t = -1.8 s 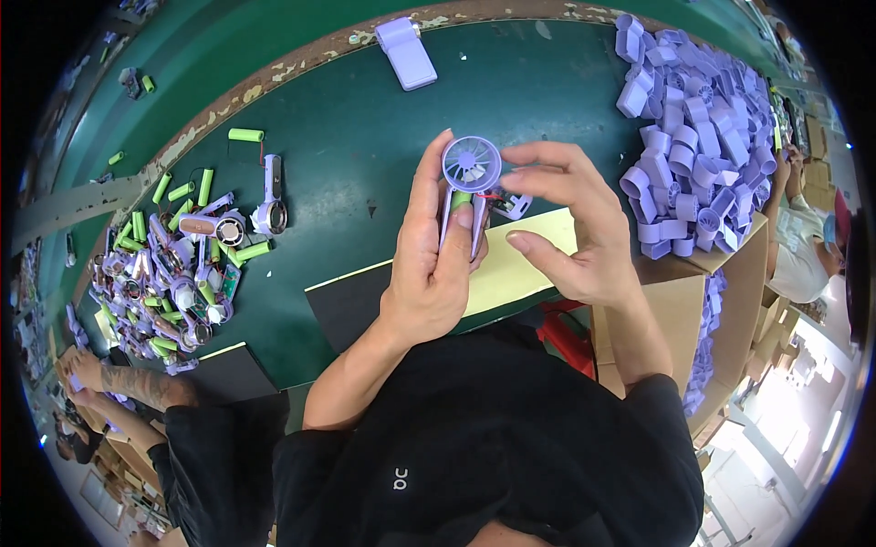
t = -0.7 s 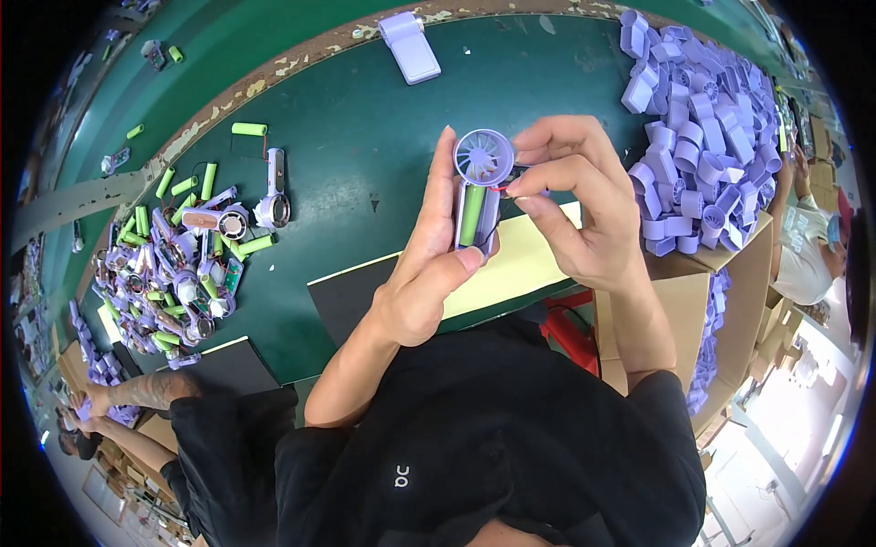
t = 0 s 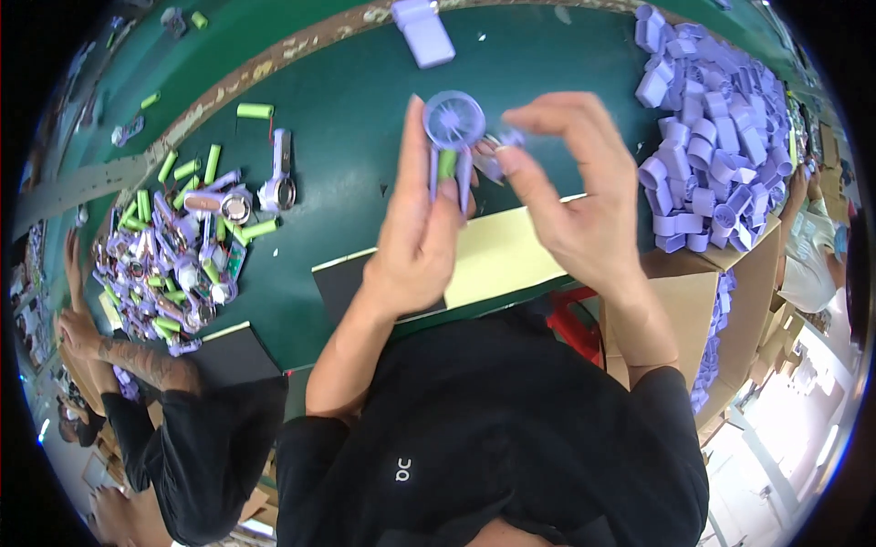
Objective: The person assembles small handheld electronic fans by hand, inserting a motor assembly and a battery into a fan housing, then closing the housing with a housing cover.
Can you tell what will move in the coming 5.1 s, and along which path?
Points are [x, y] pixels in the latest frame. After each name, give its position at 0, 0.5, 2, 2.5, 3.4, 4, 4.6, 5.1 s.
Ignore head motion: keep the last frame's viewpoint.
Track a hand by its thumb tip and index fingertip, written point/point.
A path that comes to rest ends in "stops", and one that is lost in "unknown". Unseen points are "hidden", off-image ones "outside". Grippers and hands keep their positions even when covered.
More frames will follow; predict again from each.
purple fan housing: [452, 144] [385, 145] [451, 145] [444, 137] [438, 133] [473, 148] [468, 159] [453, 151]
purple cover with fan motor assembly: [498, 148] [430, 148] hidden hidden hidden [515, 172] [502, 184] [513, 168]
green battery: [446, 165] [389, 160] [454, 162] hidden hidden [467, 161] hidden hidden
left hand: [445, 183]/[416, 102] [396, 177]/[366, 109] [453, 201]/[408, 102] [457, 211]/[407, 107] [453, 179]/[403, 101] [474, 190]/[435, 100] [470, 184]/[465, 129] [443, 162]/[442, 117]
right hand: [515, 154]/[520, 132] [451, 303]/[443, 275] [504, 179]/[510, 175] [499, 171]/[498, 171] [453, 161]/[458, 160] [554, 130]/[566, 117] [521, 146]/[487, 154] [520, 185]/[522, 123]

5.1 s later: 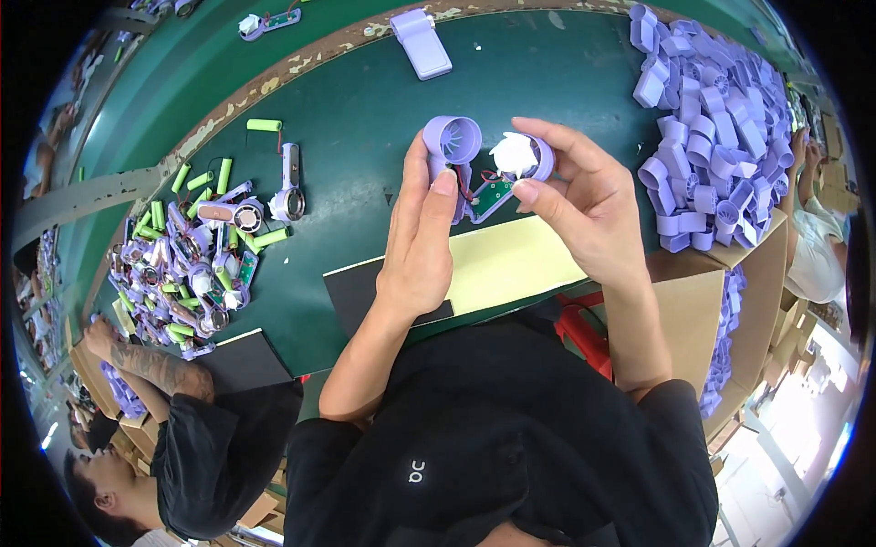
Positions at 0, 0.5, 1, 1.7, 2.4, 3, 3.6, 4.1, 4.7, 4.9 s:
purple fan housing: [450, 159] [457, 146] [439, 154] [449, 166] [460, 179] [498, 198] [494, 182] [444, 159] [301, 1] outside
purple cover with fan motor assembly: [506, 172] [489, 162] [490, 170] [493, 166] [498, 174] [517, 221] [510, 186] [443, 155] outside outside
left hand: [440, 170]/[439, 127] [448, 160]/[462, 130] [458, 177]/[458, 130] [467, 194]/[471, 136] [479, 203]/[450, 127] [509, 224]/[512, 175] [507, 217]/[504, 182] [450, 183]/[459, 150] [317, 5]/[308, 14] outside
right hand: [514, 188]/[514, 128] [481, 175]/[489, 138] [489, 185]/[491, 134] [484, 168]/[510, 134] [486, 177]/[505, 150] [498, 132]/[493, 148] [509, 117]/[516, 134] [565, 129]/[535, 143] [514, 165]/[518, 169] [501, 174]/[508, 173]

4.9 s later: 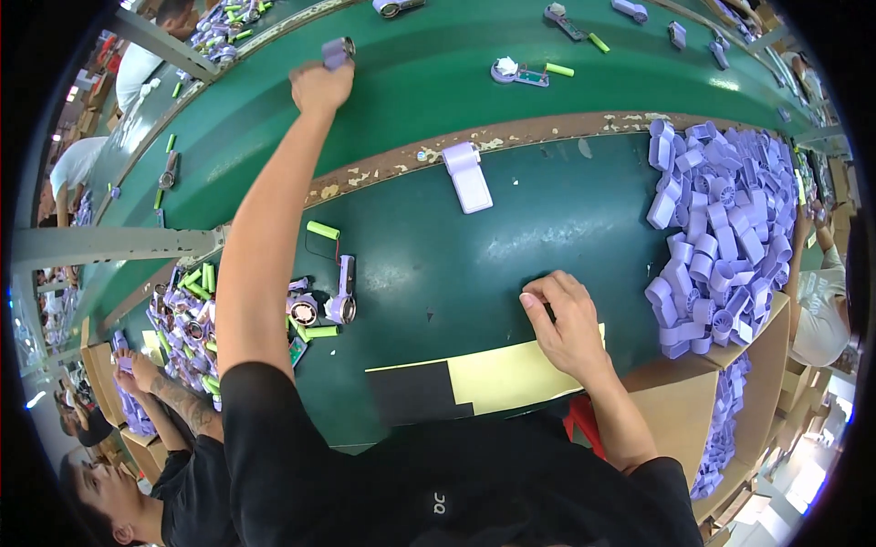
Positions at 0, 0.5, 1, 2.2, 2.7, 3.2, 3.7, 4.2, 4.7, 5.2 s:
purple fan housing: hidden hidden hidden [661, 148] [472, 250] [488, 273] [507, 284] [497, 276] stops
purple cover with fan motor assembly: [344, 294] [344, 294] [350, 286] [571, 332] [600, 287] [587, 306] [570, 299] [563, 304] [548, 297] [531, 275]
green battery: [323, 230] [323, 230] [323, 230] hidden [549, 282] [506, 305] [502, 301] [491, 285] [492, 281] [491, 301]
left hand: [355, 62]/[331, 72] [380, 100]/[357, 77] [362, 302]/[340, 302] [650, 206]/[649, 172] [463, 255]/[482, 229] [460, 272]/[501, 259] [497, 303]/[525, 264] [500, 302]/[482, 237] [492, 292]/[503, 253] [481, 296]/[502, 251]
right hand: [526, 298]/[532, 295] [518, 290]/[531, 283] [440, 319]/[447, 297] [562, 352]/[573, 332] [601, 312]/[609, 286] [587, 331]/[598, 293] [575, 326]/[582, 287] [570, 328]/[576, 292] [557, 325]/[564, 285] [553, 320]/[555, 277]

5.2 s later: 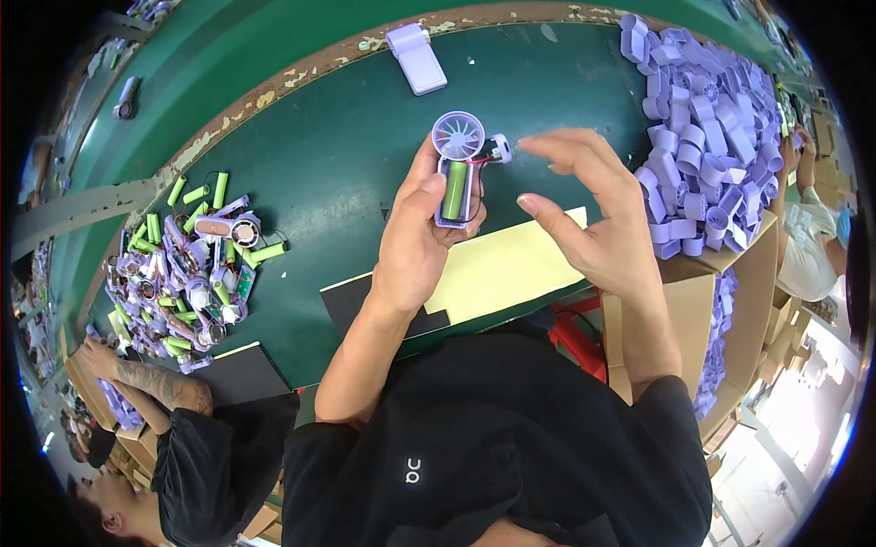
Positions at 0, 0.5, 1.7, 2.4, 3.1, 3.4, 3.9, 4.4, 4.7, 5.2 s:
purple fan housing: [458, 160] [471, 175] [417, 180] [455, 173] [458, 170] [458, 170] [456, 166] [449, 161] stops
purple cover with fan motor assembly: [498, 149] [513, 172] [450, 161] [495, 163] hidden hidden hidden hidden hidden hidden
green battery: [454, 190] [466, 198] [416, 196] [451, 198] [466, 192] [467, 190] hidden hidden hidden hidden
black foam pad: [437, 319] [437, 319] [438, 321] [481, 230] [475, 221] [475, 215] [477, 207] [473, 207] [471, 208] hidden
left hand: [438, 173]/[461, 130] [473, 217]/[461, 137] [418, 210]/[388, 146] [451, 226]/[419, 129] [468, 237]/[435, 130] [468, 233]/[431, 133] [473, 223]/[422, 142] [464, 219]/[417, 146] [466, 220]/[419, 142] [461, 205]/[413, 139]
right hand: [530, 200]/[527, 147] [496, 192]/[500, 179] [456, 330]/[449, 312] [513, 227]/[519, 217] [517, 218]/[521, 205] [513, 220]/[520, 207] [509, 198]/[516, 194] [483, 192]/[485, 195] [488, 197]/[489, 196] [467, 191]/[467, 191]

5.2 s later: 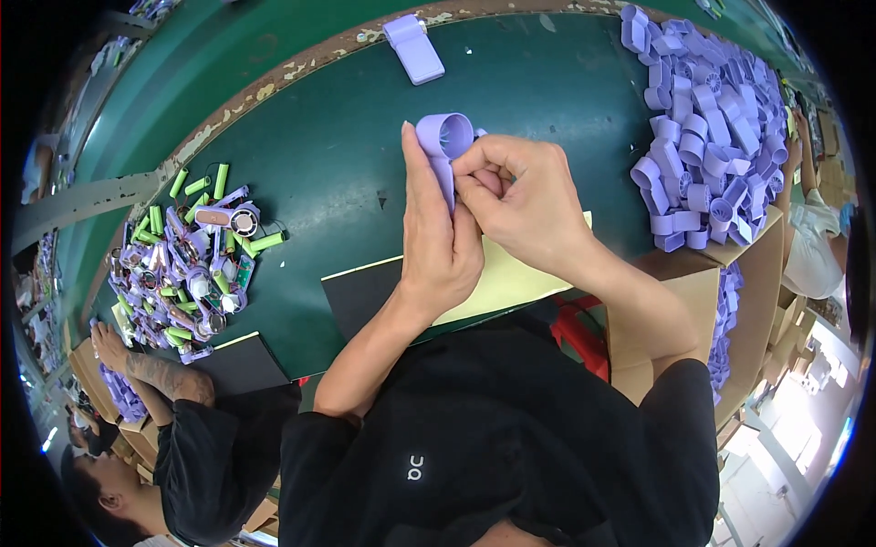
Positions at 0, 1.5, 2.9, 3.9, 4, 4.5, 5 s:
purple fan housing: [442, 155] [449, 161] [431, 163] [426, 167] [417, 160] [427, 160] [431, 159]
purple cover with fan motor assembly: hidden [490, 149] [469, 153] [480, 178] [476, 160] [462, 160] [474, 159]
green battery: hidden [451, 190] hidden [424, 193] [416, 189] hidden hidden
black foam pad: hidden [454, 194] hidden [426, 198] [418, 192] hidden hidden
left hand: [457, 193]/[407, 127] [458, 227]/[420, 124] [438, 181]/[419, 123] [399, 191]/[408, 119] [392, 180]/[394, 119] [439, 176]/[418, 116] [450, 192]/[416, 118]
right hand: [462, 178]/[462, 178] [495, 218]/[480, 202] [558, 347]/[561, 348] [472, 148]/[453, 164] [485, 144]/[470, 135] [468, 179]/[475, 119] [475, 168]/[483, 120]

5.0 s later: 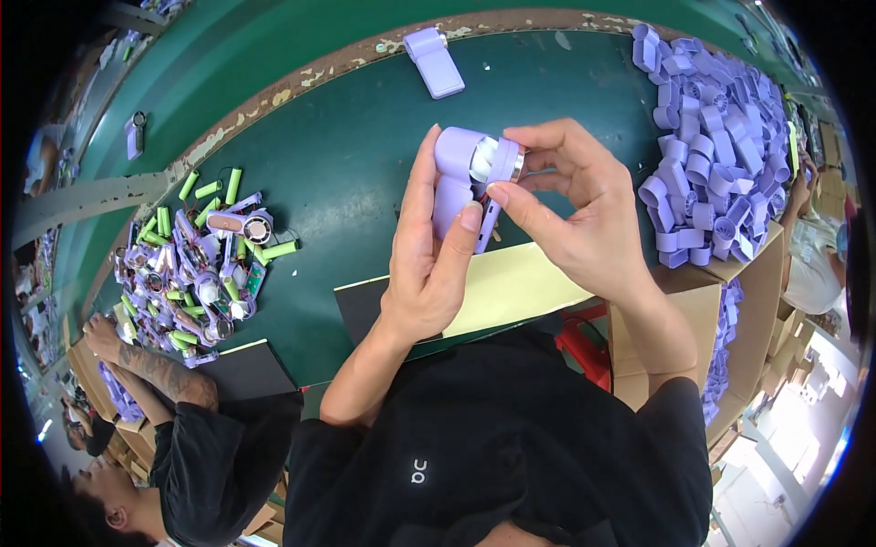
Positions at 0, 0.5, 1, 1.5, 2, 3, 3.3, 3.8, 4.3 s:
purple fan housing: [453, 176] [453, 178] [475, 191] [498, 195] [511, 199] [476, 179] [459, 174] [451, 161] outside
purple cover with fan motor assembly: [497, 179] [496, 174] [509, 192] [527, 209] [534, 209] [500, 179] [491, 171] [442, 152] outside
left hand: [471, 210]/[438, 135] [469, 209]/[427, 130] [490, 220]/[463, 137] [513, 254]/[475, 184] [519, 246]/[477, 175] [480, 212]/[452, 158] [465, 201]/[452, 162] [428, 178]/[447, 147] outside
right hand: [497, 188]/[506, 142] [496, 183]/[502, 137] [551, 123]/[511, 120] [608, 90]/[489, 150] [625, 100]/[494, 149] [510, 184]/[518, 172] [579, 226]/[592, 217] [615, 325]/[617, 325] [612, 346]/[611, 343]

